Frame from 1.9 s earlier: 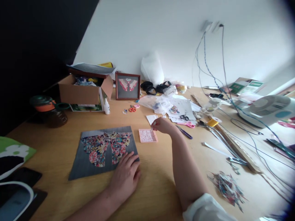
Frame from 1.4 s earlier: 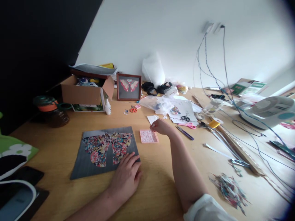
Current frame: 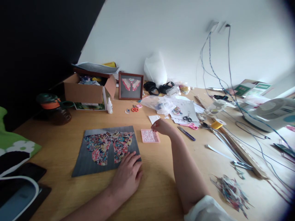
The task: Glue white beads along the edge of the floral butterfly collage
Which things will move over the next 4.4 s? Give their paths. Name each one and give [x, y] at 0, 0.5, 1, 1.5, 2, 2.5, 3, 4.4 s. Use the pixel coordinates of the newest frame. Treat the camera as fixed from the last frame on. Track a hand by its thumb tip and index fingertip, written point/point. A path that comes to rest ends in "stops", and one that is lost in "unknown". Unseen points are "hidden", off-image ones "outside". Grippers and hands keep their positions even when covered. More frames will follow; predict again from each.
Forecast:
metal tweezers: [153, 128] [153, 128] [152, 127] [150, 126] [137, 128] [137, 128] [137, 128] [152, 127]

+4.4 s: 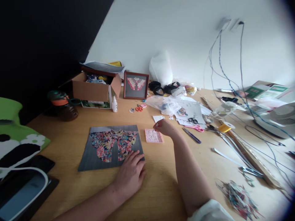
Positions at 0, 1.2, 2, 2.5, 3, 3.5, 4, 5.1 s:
metal tweezers: [156, 127] [156, 127] [153, 126] [148, 127] [142, 127] stops
right hand: [156, 128]/[155, 130] [155, 128]/[154, 131] [154, 126]/[153, 129] [147, 125]/[149, 130] [140, 126]/[142, 131] stops

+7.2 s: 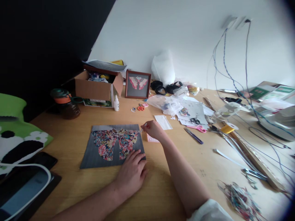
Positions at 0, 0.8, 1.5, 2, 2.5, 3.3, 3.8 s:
metal tweezers: [143, 127] [147, 125] [158, 127] [157, 127] [157, 127] [153, 125] [143, 127]
left hand: [144, 168]/[148, 162] [143, 169]/[147, 162] [144, 169]/[147, 162] [143, 169]/[148, 162] [143, 169]/[147, 162] [143, 163]/[145, 153] [143, 164]/[142, 153]
right hand: [142, 126]/[144, 131] [147, 124]/[148, 129] [158, 129]/[157, 132] [157, 129]/[157, 132] [158, 129]/[156, 132] [153, 125]/[153, 129] [142, 126]/[144, 131]

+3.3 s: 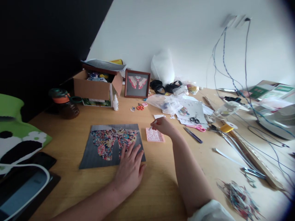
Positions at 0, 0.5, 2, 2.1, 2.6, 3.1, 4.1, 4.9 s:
metal tweezers: [153, 125] [142, 127] stops
right hand: [153, 125]/[153, 129] [141, 126]/[143, 130] [141, 127]/[142, 131] [140, 127]/[142, 131] [141, 127]/[142, 131] [141, 127]/[142, 131] [142, 125]/[143, 130] [140, 127]/[141, 131]

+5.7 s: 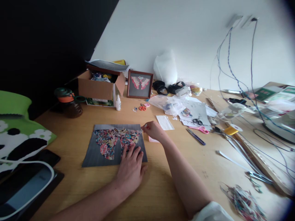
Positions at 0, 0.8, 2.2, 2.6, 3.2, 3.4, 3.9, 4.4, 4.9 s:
metal tweezers: [143, 128] [144, 127] [158, 126] [158, 126] [158, 126] [158, 126] [152, 127] [145, 128] [145, 128]
right hand: [143, 127]/[144, 132] [143, 127]/[144, 131] [159, 128]/[159, 132] [158, 128]/[158, 132] unknown

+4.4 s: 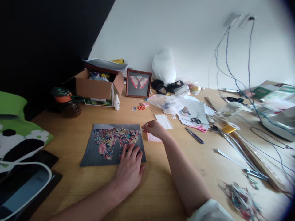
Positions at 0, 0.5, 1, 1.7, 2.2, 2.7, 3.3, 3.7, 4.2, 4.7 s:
metal tweezers: [144, 127] [144, 127] [144, 127] [144, 127] [144, 126] [149, 121] [157, 118] [166, 127] [162, 130] [160, 130]
right hand: [143, 127]/[144, 132] [143, 127]/[144, 132] [142, 127]/[143, 132] [142, 127]/[144, 132] [143, 126]/[144, 131] [148, 118]/[148, 122] [156, 118]/[155, 117] [166, 124]/[165, 128] [160, 128]/[160, 131] [159, 127]/[159, 131]

